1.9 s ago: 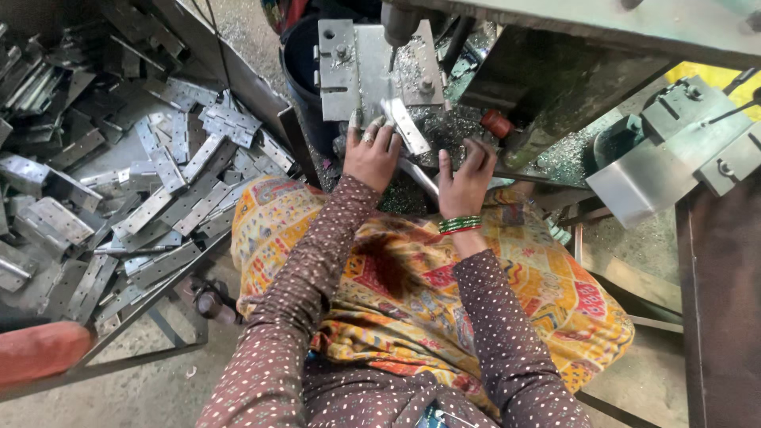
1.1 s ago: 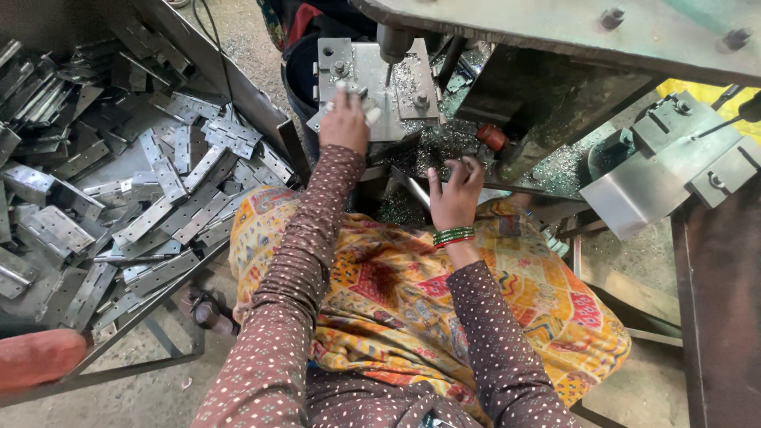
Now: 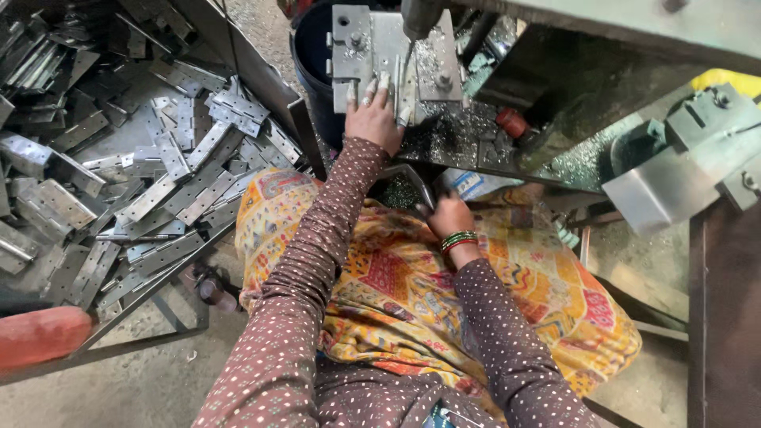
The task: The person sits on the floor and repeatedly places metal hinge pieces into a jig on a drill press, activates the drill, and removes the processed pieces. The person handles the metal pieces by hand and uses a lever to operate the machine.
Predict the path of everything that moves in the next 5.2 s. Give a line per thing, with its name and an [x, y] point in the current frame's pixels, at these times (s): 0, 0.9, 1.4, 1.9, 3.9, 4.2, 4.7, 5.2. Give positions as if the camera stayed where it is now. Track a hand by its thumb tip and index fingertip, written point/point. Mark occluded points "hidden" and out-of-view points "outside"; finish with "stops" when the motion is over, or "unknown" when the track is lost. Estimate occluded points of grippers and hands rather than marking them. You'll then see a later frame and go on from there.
steel hinge: [398, 88] [386, 81] [393, 57] [389, 38] stops
steel hinge: [204, 201] [204, 201] [204, 201] [204, 201] [361, 129] [392, 109] [392, 96] [397, 88]
left hand: [400, 127]/[386, 106] [384, 117]/[380, 110] [393, 109]/[390, 103] [390, 87]/[388, 82] [334, 152]/[325, 133] [393, 152]/[372, 127] [397, 138]/[387, 126] [400, 132]/[390, 122]

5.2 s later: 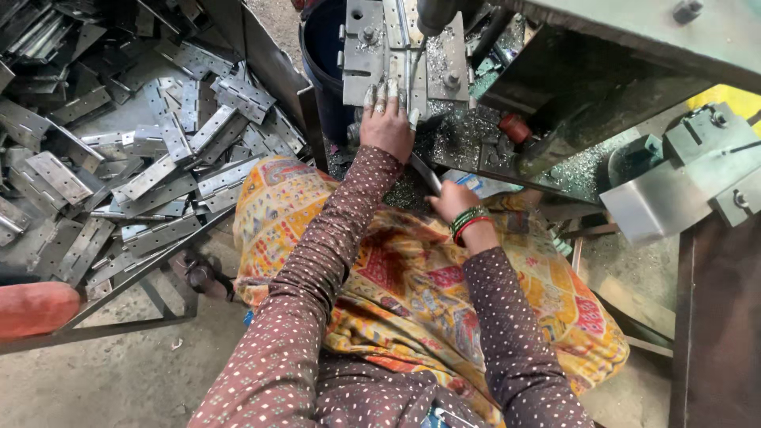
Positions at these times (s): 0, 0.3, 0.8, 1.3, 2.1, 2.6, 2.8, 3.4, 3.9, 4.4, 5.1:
steel hinge: [407, 81] [408, 83] [406, 78] [401, 66] [408, 55] [399, 35] [399, 43] [408, 41] [424, 112] [373, 77] [406, 83]
left hand: [407, 126]/[397, 116] [406, 130]/[397, 118] [402, 117]/[395, 106] [398, 113]/[391, 100] [406, 97]/[401, 87] [402, 86]/[393, 81] [396, 85]/[389, 80] [405, 85]/[394, 84] [412, 136]/[408, 127] [398, 97]/[398, 83] [405, 122]/[395, 110]
right hand: [428, 200]/[445, 200] [425, 202]/[443, 204] [428, 195]/[447, 196] [422, 209]/[440, 210] [429, 200]/[446, 203] [424, 205]/[441, 208] [424, 198]/[441, 197] [427, 199]/[448, 200] [456, 153]/[483, 148] [452, 156]/[476, 153] [443, 158]/[465, 159]

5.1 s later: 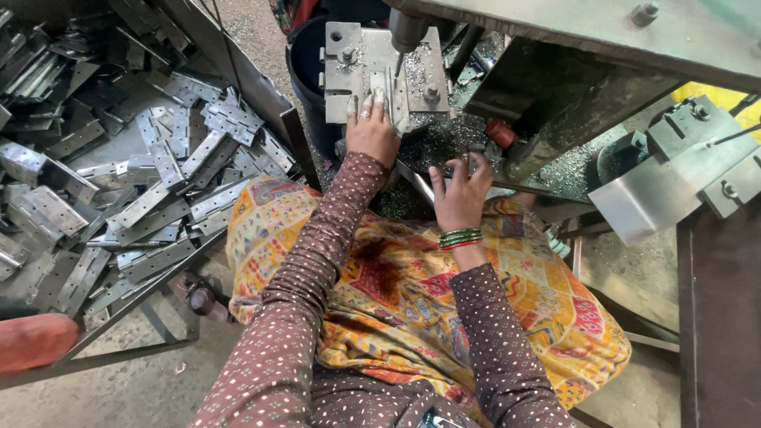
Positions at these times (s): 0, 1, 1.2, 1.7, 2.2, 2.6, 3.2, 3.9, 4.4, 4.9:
bent metal drill press lever: [417, 182] [415, 197] [413, 197] [412, 197] [416, 181] [413, 199] [414, 182] [413, 184] [412, 181] [417, 190]
steel hinge: [390, 97] [388, 81] [386, 82] [386, 68] [382, 58] [373, 56] [379, 50] stops
left hand: [393, 135]/[383, 124] [387, 115]/[381, 111] [385, 117]/[380, 113] [391, 106]/[386, 105] [388, 102]/[382, 100] [389, 104]/[385, 102] [221, 217]/[203, 193] [199, 219]/[206, 195] [204, 213]/[210, 198] [155, 205]/[120, 195]
right hand: [431, 167]/[452, 167] [415, 214]/[436, 218] [415, 218]/[434, 223] [413, 217]/[434, 221] [417, 207]/[439, 206] [417, 220]/[436, 225] [421, 204]/[446, 203] [419, 203]/[443, 205] [418, 202]/[443, 207] [416, 208]/[440, 207]

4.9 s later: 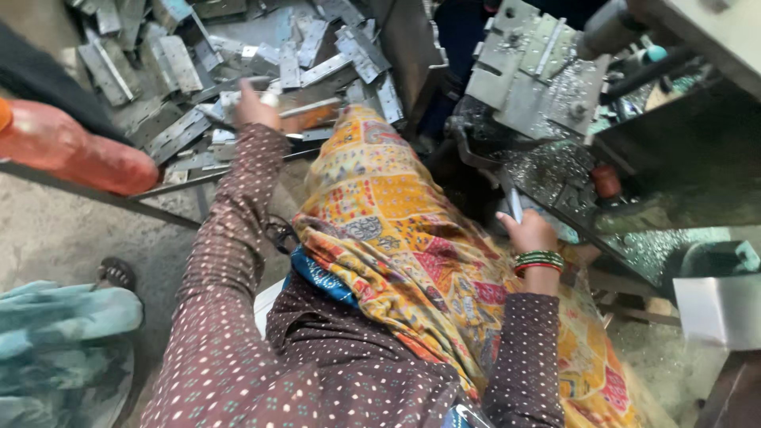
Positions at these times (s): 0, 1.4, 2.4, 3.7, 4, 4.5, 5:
bent metal drill press lever: [511, 197] [516, 187] [497, 206] [496, 209] [519, 198] [532, 194] [532, 194]
steel hinge: [309, 114] [527, 102] [526, 88] [540, 60] [542, 67] [545, 137] [505, 90]
left hand: [263, 99]/[239, 76] [508, 137]/[504, 123] [510, 118]/[507, 109] [522, 99]/[516, 96] [527, 112]/[513, 109] [529, 135]/[527, 126] [498, 108]/[495, 85]
right hand: [498, 213]/[520, 223] [501, 211]/[520, 218] [488, 227]/[503, 239] [487, 231]/[500, 242] [512, 206]/[528, 219] [562, 183]/[587, 186] [548, 186]/[569, 192]

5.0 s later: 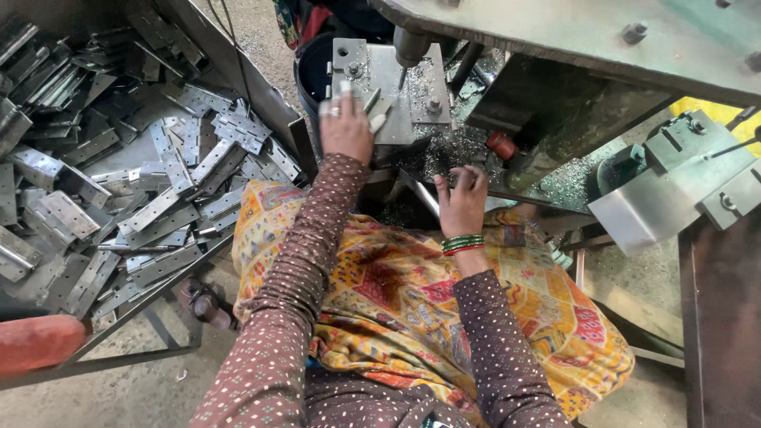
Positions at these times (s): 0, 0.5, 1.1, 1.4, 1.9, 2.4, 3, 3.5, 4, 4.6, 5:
steel hinge: [366, 109] [395, 109] [391, 105] [390, 103] [390, 95] [385, 99] [387, 73] [387, 62] stops
steel hinge: [176, 171] [176, 171] [176, 171] [176, 171] [176, 171] [176, 171] [176, 171] [176, 171] [159, 186] [145, 198] [162, 183]
left hand: [369, 126]/[357, 108] [403, 145]/[388, 121] [399, 141]/[383, 118] [396, 137]/[387, 119] [394, 126]/[386, 118] [386, 134]/[381, 124] [390, 122]/[388, 117] [391, 104]/[386, 101] [310, 143]/[299, 128] [134, 212]/[131, 201] [146, 190]/[128, 183]
right hand: [435, 177]/[456, 173] [429, 180]/[444, 184] [416, 207]/[436, 201] [415, 224]/[435, 229] [422, 213]/[440, 212] [415, 224]/[433, 225] [416, 224]/[435, 226] [418, 226]/[438, 231] [427, 211]/[449, 214] stops

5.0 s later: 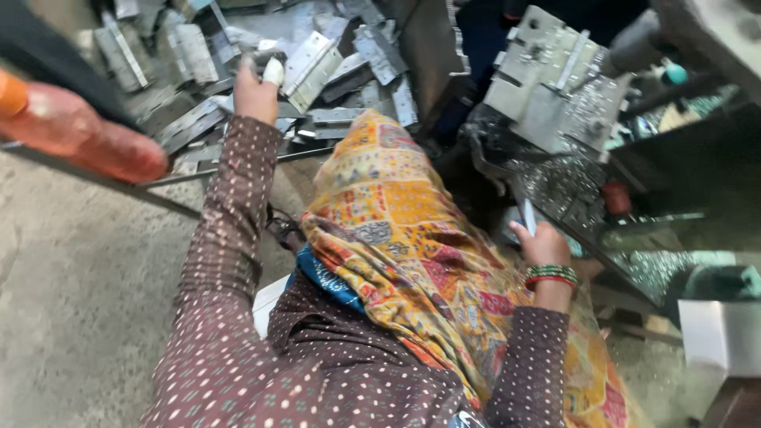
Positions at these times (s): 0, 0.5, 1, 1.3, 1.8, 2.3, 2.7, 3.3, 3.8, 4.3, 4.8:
bent metal drill press lever: [524, 207] [523, 204] [520, 206] [524, 203] [523, 205] [509, 214] [516, 208] [524, 205] [517, 212] [512, 211] [504, 220]
steel hinge: [308, 69] [545, 123] [546, 128] [547, 117] [556, 111] [558, 111] [561, 95] [571, 87] [565, 88] [570, 65] [574, 75]
left hand: [281, 68]/[268, 52] [504, 134]/[501, 110] [538, 163]/[525, 148] [530, 148]/[525, 137] [531, 145]/[528, 135] [535, 145]/[533, 129] [544, 129]/[534, 114] [539, 129]/[534, 128] [536, 126]/[531, 121] [535, 105]/[529, 105] [540, 114]/[537, 111]
right hand: [512, 224]/[534, 237] [510, 224]/[530, 234] [510, 224]/[529, 233] [510, 224]/[530, 232] [511, 224]/[530, 234] [499, 234]/[513, 246] [506, 229]/[521, 240] [510, 229]/[527, 238] [506, 230]/[523, 240] [502, 231]/[517, 240] [499, 238]/[511, 252]

